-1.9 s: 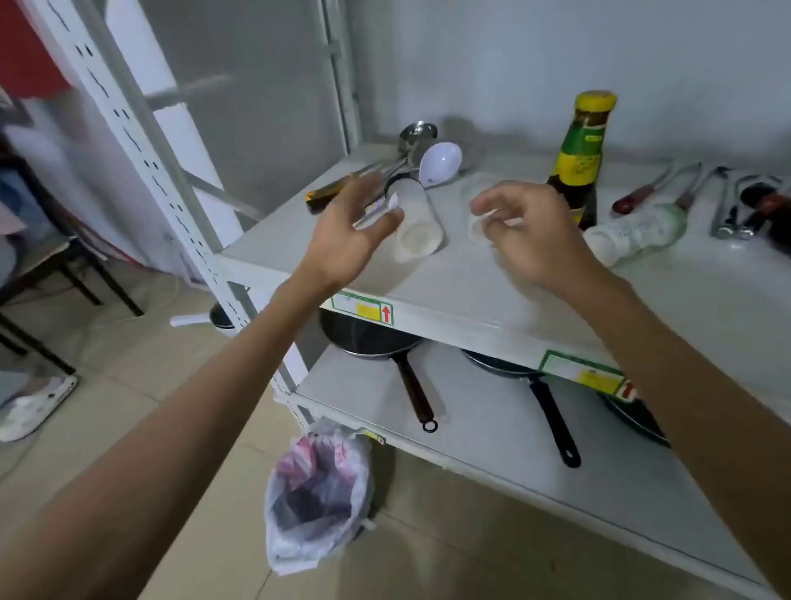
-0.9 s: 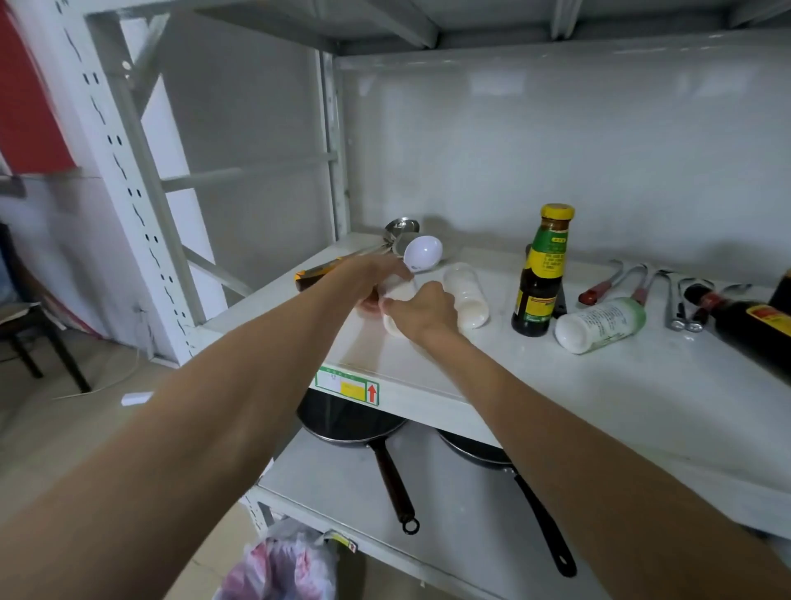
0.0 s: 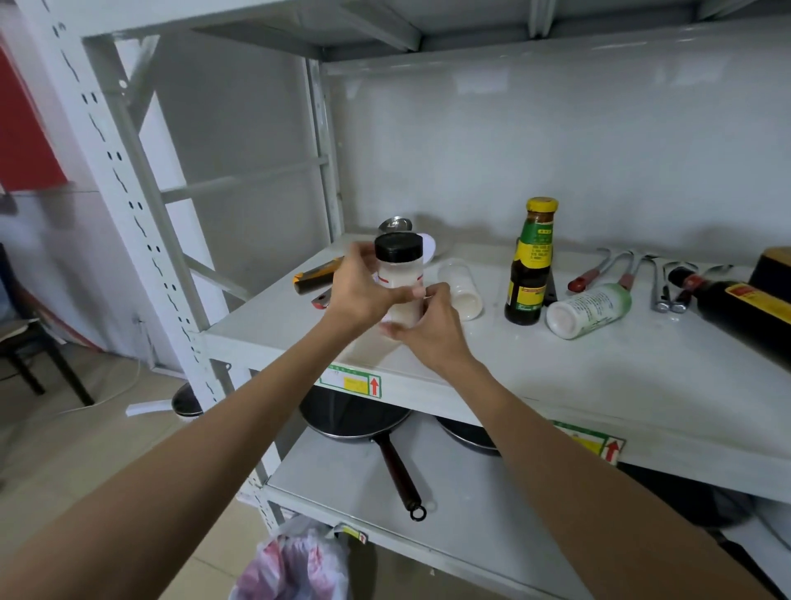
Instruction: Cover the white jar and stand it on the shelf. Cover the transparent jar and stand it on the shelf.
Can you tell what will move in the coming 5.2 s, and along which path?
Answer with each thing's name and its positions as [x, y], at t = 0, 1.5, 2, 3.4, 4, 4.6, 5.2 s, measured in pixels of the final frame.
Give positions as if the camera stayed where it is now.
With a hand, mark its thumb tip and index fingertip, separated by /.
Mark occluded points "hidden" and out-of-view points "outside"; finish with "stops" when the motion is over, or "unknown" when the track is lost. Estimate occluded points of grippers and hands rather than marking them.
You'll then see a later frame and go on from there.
transparent jar with orange label: [460, 289] [460, 289] [460, 289] [477, 301] [475, 306] [480, 294] [476, 298]
left hand: [424, 291]/[381, 251] [433, 254]/[406, 246] [438, 253]/[407, 247] [487, 264]/[464, 266] [505, 283]/[466, 283] [493, 296]/[468, 272] [468, 277]/[481, 256]
right hand: [379, 324]/[419, 299] [382, 323]/[414, 297] [392, 322]/[410, 295] [465, 315]/[495, 310] [449, 340]/[476, 329] [461, 336]/[476, 319] [452, 335]/[477, 305]

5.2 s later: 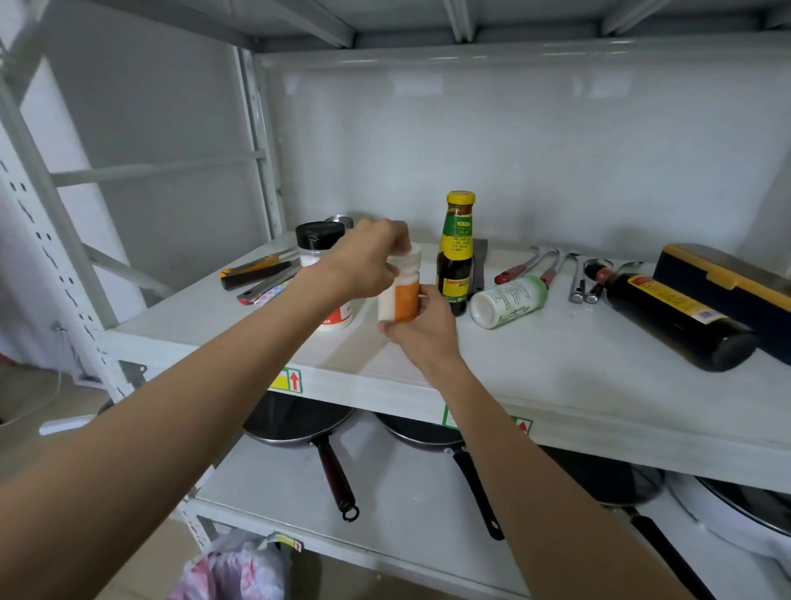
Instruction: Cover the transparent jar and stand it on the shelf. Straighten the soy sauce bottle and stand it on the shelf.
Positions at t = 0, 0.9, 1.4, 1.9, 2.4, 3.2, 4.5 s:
small sauce bottle with yellow cap: [456, 254] [456, 254] [456, 254] [456, 249] [465, 255] [464, 265] [468, 265]
left hand: [388, 266]/[401, 246] [389, 264]/[406, 244] [390, 266]/[403, 244] [466, 320]/[457, 288] [452, 307]/[433, 282] [468, 306]/[448, 297] [488, 325]/[457, 299]
right hand: [375, 325]/[402, 296] [366, 324]/[400, 299] [411, 335]/[418, 300] [434, 177]/[468, 172] [460, 202]/[465, 189] [464, 203]/[456, 205] [475, 210]/[457, 200]

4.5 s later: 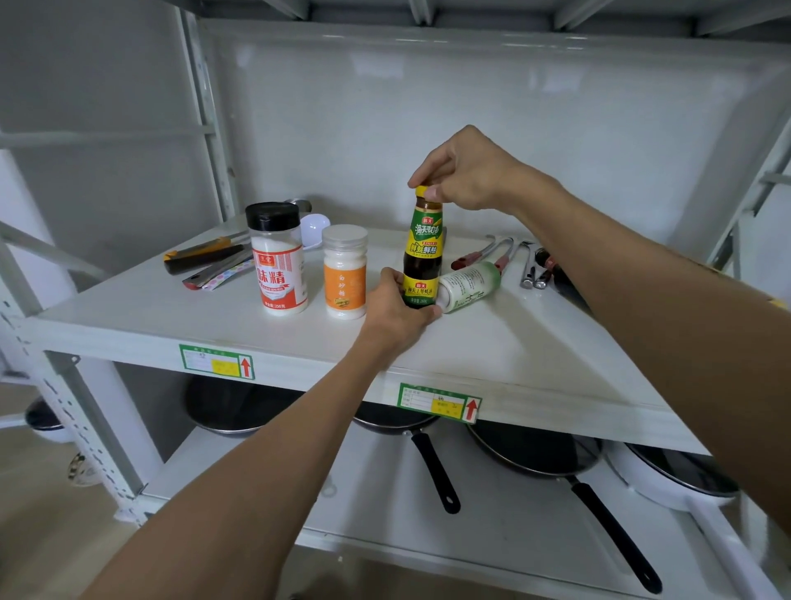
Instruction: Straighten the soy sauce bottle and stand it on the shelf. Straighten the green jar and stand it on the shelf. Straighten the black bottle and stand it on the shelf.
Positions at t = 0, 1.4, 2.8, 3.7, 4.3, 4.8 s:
green and white jar: [468, 285] [494, 269] [488, 281] [494, 284] stops
tall black bottle with yellow and red label: [566, 283] [566, 283] [566, 283] [566, 283] [659, 291] [644, 284]
left hand: [442, 310]/[413, 284] [471, 283]/[479, 268] [435, 303]/[415, 290] [451, 321]/[417, 286] [659, 300]/[629, 307] [656, 296]/[620, 304]
right hand: [429, 195]/[412, 184] [504, 250]/[510, 257] [473, 316]/[490, 292] [572, 275]/[564, 260] [568, 267]/[590, 248] [567, 281]/[601, 250]

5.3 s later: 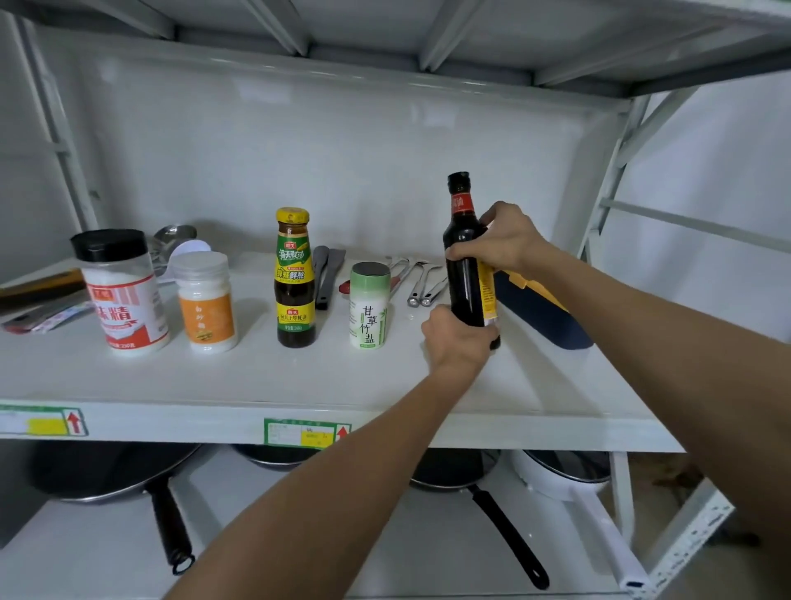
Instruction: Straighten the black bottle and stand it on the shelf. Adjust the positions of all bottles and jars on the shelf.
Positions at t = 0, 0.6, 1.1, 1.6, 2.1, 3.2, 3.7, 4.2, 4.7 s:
left hand: [501, 328]/[471, 318] [477, 341]/[437, 319] [465, 339]/[438, 319] [465, 340]/[438, 324] [470, 342]/[446, 320] [465, 349]/[442, 321] [462, 349]/[439, 325] [448, 355]/[430, 330] [394, 350]/[360, 331]
right hand: [446, 256]/[477, 235] [449, 222]/[482, 220] [466, 233]/[481, 227] [452, 204]/[474, 212] [471, 221]/[475, 202] [477, 210]/[474, 215] [484, 213]/[474, 215] [490, 268]/[487, 276] [438, 338]/[465, 314]

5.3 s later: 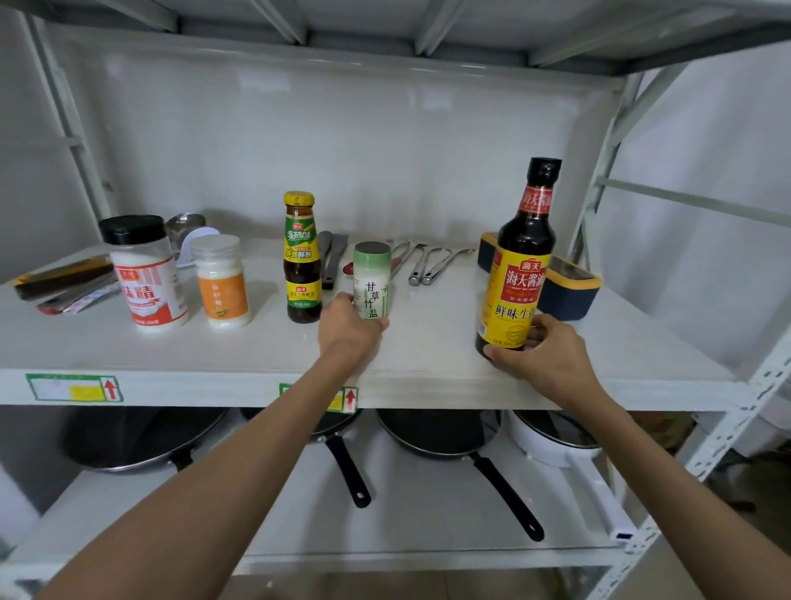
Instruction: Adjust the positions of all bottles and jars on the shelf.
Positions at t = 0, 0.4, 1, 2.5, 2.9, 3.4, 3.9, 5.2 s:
black-lidded white jar with red label: [146, 272] [146, 272] [146, 272] [146, 272] [146, 272] [146, 272] [146, 272] [65, 289]
transparent jar with orange label: [221, 282] [221, 282] [221, 282] [221, 282] [222, 278] [208, 291] [200, 301] [203, 302]
small sauce bottle with yellow cap: [302, 259] [302, 259] [302, 259] [302, 259] [302, 256] [283, 269] [279, 277] [286, 277]
green and white jar: [372, 285] [372, 284] [393, 303] [418, 308] stops
tall black bottle with yellow and red label: [519, 266] [517, 267] [517, 266] [506, 279] stops
left hand: [388, 320]/[364, 306] [391, 315]/[366, 303] [407, 335]/[385, 321] [244, 319]/[214, 307] [247, 304]/[219, 298] [230, 324]/[209, 310] [214, 356]/[190, 317] [88, 324]/[76, 301]
right hand: [483, 346]/[511, 320] [490, 353]/[513, 322] [492, 352]/[510, 326] [346, 366]/[334, 356] [277, 320]/[310, 296] [257, 340]/[280, 313] [252, 353]/[284, 316] [268, 350]/[288, 318]

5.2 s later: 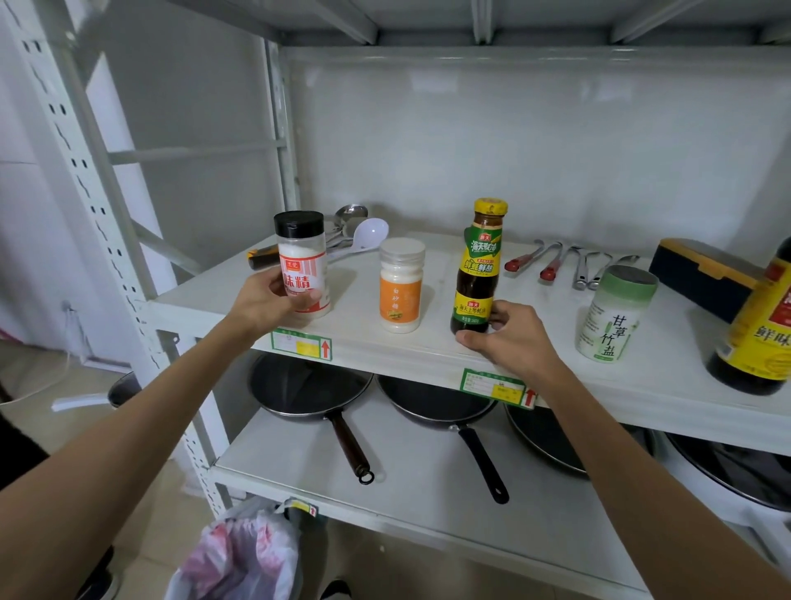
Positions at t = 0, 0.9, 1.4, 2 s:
small sauce bottle with yellow cap: [478, 270] [507, 273] stops
right hand: [457, 336]/[470, 308] [483, 342]/[496, 317] [479, 338]/[497, 313] [477, 348]/[505, 316]

